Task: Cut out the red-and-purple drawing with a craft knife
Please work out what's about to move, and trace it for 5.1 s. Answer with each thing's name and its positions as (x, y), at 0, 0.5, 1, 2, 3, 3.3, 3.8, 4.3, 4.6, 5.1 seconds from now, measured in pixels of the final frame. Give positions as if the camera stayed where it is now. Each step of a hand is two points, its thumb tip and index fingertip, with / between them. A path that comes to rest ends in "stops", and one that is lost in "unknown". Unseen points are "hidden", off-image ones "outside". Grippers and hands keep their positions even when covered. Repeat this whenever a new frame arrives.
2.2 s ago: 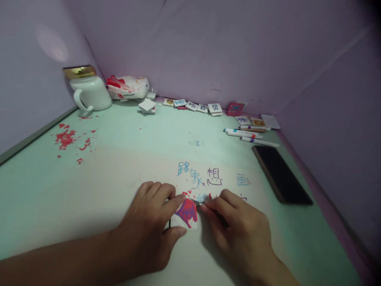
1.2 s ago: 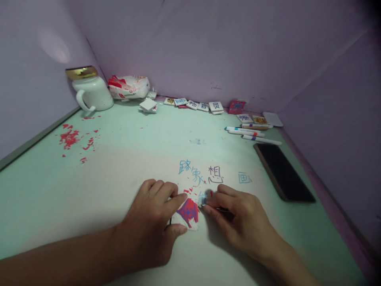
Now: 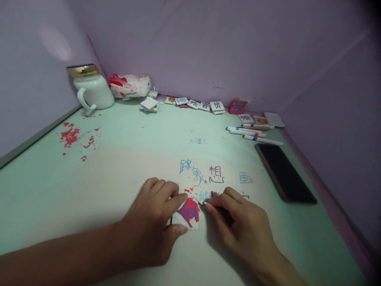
silver craft knife: (219, 209) (218, 211) (217, 209) (226, 205) (237, 206) (263, 204) (253, 212) (244, 216) (242, 215) (243, 218)
left hand: (177, 219)/(187, 207) (177, 219)/(187, 207) (177, 221)/(188, 207) (176, 222)/(194, 205) (184, 217)/(187, 196) stops
right hand: (210, 205)/(208, 211) (210, 205)/(209, 214) (209, 205)/(212, 215) (218, 202)/(216, 201) (240, 201)/(233, 186) (229, 200)/(225, 191) (226, 206)/(218, 209) (216, 211)/(206, 211) (215, 212)/(205, 212) (214, 213)/(206, 215)

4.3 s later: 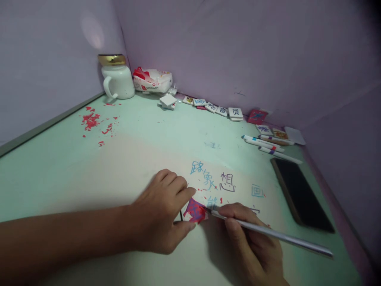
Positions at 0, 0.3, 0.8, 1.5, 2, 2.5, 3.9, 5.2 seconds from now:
silver craft knife: (261, 230) (258, 229) (259, 232) (255, 224) (256, 224) (257, 221) (236, 216) (227, 225)
left hand: (193, 219)/(197, 199) (192, 218)/(197, 199) (193, 218)/(197, 199) (191, 218)/(195, 200) (191, 216)/(197, 197) (190, 215)/(198, 196) (188, 215)/(195, 189) (189, 214)/(198, 194)
right hand: (228, 219)/(219, 216) (226, 219)/(217, 217) (225, 220)/(218, 221) (224, 215)/(217, 215) (225, 216)/(219, 218) (227, 212)/(222, 215) (234, 212)/(233, 217) (221, 221)/(215, 220)

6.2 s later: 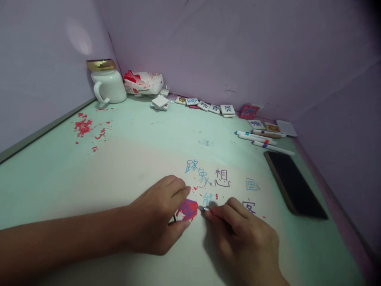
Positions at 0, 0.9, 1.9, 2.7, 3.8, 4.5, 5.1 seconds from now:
silver craft knife: (219, 217) (220, 214) (221, 214) (228, 214) (218, 211) (217, 213) (229, 212)
left hand: (186, 215)/(193, 198) (187, 215)/(192, 196) (189, 215)/(193, 200) (187, 215)/(191, 196) (188, 215)/(192, 197) (186, 218)/(192, 199) (194, 231)/(192, 192)
right hand: (210, 210)/(210, 214) (209, 208)/(211, 214) (212, 207)/(210, 209) (219, 208)/(214, 209) (212, 206)/(210, 209) (210, 205)/(219, 218) (219, 204)/(216, 208)

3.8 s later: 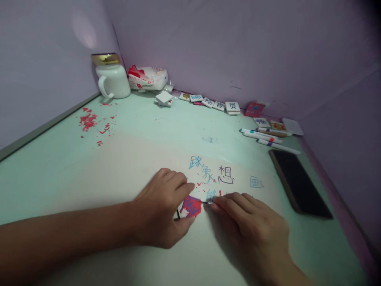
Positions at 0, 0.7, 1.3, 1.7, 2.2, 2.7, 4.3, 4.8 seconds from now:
white square block with red-and-purple drawing: (190, 207) (191, 207) (191, 208) (193, 208) (193, 218) (216, 203) (304, 206) (262, 199)
silver craft knife: (221, 207) (221, 208) (232, 208) (242, 196) (248, 211) (255, 232) (314, 237) (272, 217)
left hand: (192, 210)/(196, 192) (190, 212)/(196, 195) (197, 225)/(196, 187) (194, 221)/(200, 189) (199, 237)/(202, 199) (191, 227)/(202, 185) (244, 193)/(241, 170) (136, 122)/(137, 107)
right hand: (216, 202)/(214, 205) (214, 200)/(222, 214) (223, 200)/(219, 204) (238, 194)/(229, 189) (248, 199)/(248, 191) (235, 202)/(237, 218) (324, 210)/(304, 211) (271, 198)/(264, 201)

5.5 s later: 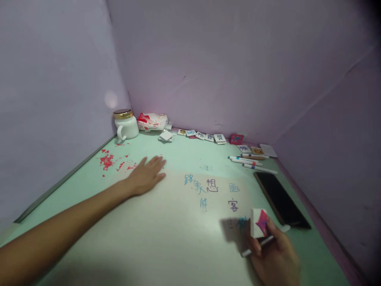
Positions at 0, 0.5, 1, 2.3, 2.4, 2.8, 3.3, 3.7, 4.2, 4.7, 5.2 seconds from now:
white square block with red-and-purple drawing: (259, 223) (258, 223) (257, 223) (201, 202) (197, 201) (200, 205) (200, 205) (200, 206) (200, 207) stops
silver craft knife: (266, 241) (271, 237) (275, 234) (222, 210) (218, 208) (220, 200) (223, 204) (222, 206) (222, 207) (224, 207) (239, 210)
left hand: (164, 177)/(167, 165) (181, 194)/(182, 177) (197, 223)/(196, 197) (137, 156)/(137, 146) (141, 157)/(140, 145) (201, 220)/(198, 198) (195, 213)/(199, 201) (195, 213)/(199, 201) (191, 215)/(201, 199) (199, 213)/(203, 196) (197, 211)/(203, 200)

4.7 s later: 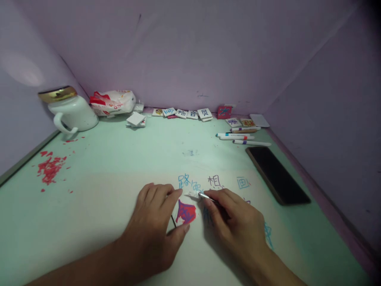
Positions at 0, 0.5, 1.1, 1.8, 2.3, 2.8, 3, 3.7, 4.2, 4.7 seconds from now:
silver craft knife: (214, 202) (234, 210) (249, 217) (242, 206) (241, 213) (237, 214) (238, 218) (239, 218) (247, 215) (247, 221)
left hand: (182, 219)/(185, 195) (180, 217)/(186, 199) (177, 222)/(185, 207) (185, 222)/(188, 200) stops
right hand: (209, 200)/(203, 195) (228, 196)/(220, 186) (229, 208)/(220, 213) (221, 202)/(215, 205) (214, 209)/(210, 215) (210, 212)/(203, 215) (209, 214)/(204, 219) (212, 213)/(210, 227) (220, 208)/(219, 225) (217, 212)/(211, 211)

